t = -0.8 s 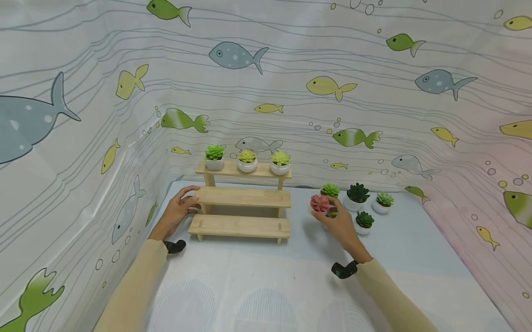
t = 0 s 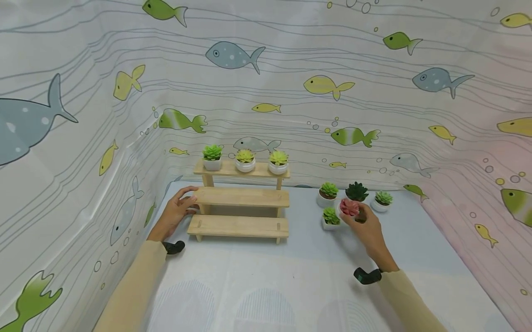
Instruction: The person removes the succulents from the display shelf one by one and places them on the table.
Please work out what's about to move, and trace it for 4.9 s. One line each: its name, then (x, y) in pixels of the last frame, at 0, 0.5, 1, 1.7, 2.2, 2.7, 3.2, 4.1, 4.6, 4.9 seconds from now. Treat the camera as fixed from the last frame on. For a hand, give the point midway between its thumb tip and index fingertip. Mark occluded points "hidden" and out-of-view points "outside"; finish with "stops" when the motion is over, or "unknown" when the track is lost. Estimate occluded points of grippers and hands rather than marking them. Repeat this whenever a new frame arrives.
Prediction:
pink succulent in white pot: (349, 209) (363, 209) (379, 213) (391, 220) (392, 224) stops
right hand: (344, 207) (359, 206) (376, 210) (390, 219) (393, 223) (393, 223) (393, 220) (379, 202) (355, 191) (343, 187)

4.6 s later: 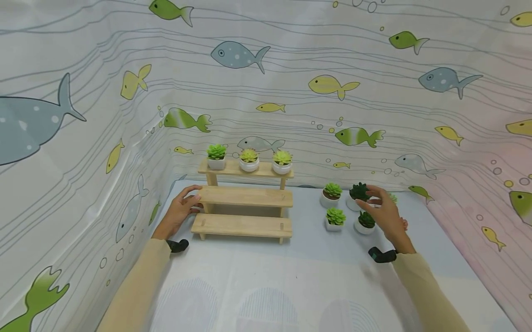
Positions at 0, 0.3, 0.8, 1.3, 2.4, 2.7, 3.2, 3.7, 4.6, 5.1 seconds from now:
yellow-green succulent in white pot: (283, 162) (283, 162) (283, 162) (283, 162) (283, 162) (282, 163) (283, 163) (287, 164) (307, 176) (317, 185)
right hand: (360, 192) (348, 187) (327, 183) (308, 177) (281, 164) (277, 163) (278, 162) (282, 163) (303, 176) (314, 186)

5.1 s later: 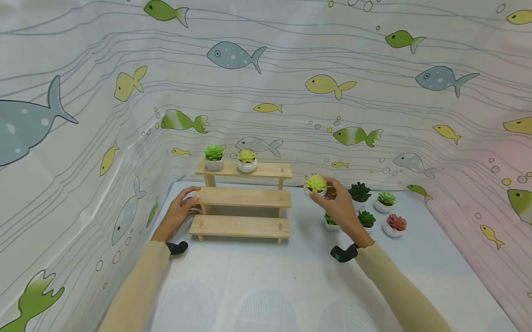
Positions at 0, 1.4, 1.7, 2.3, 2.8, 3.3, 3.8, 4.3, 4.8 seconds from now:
yellow-green succulent in white pot: (315, 185) (333, 216) (336, 222) (339, 236) (338, 241) stops
right hand: (312, 186) (330, 214) (334, 222) (336, 236) (336, 241) (335, 243) (338, 245) (339, 227) (325, 209)

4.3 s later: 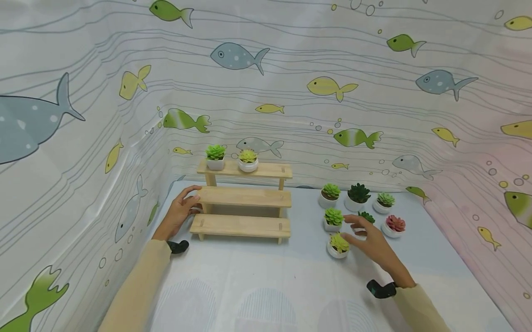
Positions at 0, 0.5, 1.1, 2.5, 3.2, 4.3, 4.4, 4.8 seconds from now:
right hand: (339, 227) (326, 210) (307, 192) (262, 172) (251, 162) (242, 158) stops

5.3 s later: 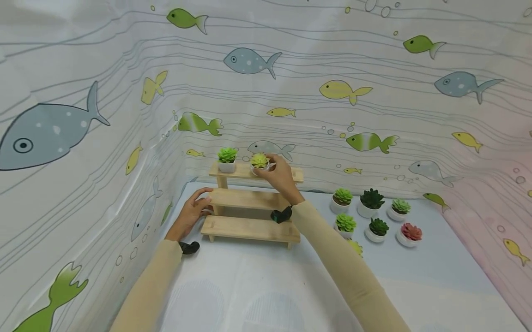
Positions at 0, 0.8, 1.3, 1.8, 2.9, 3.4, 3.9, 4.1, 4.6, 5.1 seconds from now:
yellow-green succulent in white pot: (260, 164) (267, 168) (276, 171) (286, 176) (312, 191) (322, 197) (331, 205) (337, 207) (349, 216) (360, 225)
right hand: (253, 162) (260, 167) (270, 171) (280, 175) (305, 190) (317, 195) (326, 202) (332, 205) (345, 212) (357, 221)

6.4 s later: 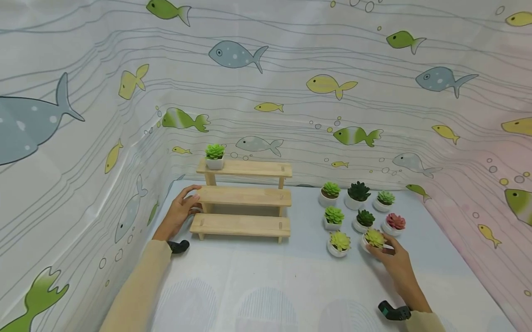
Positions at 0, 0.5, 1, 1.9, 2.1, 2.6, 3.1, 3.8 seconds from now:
right hand: (372, 240) (373, 243) (371, 245) (369, 228) (369, 223) (362, 211) (343, 201) (313, 188)

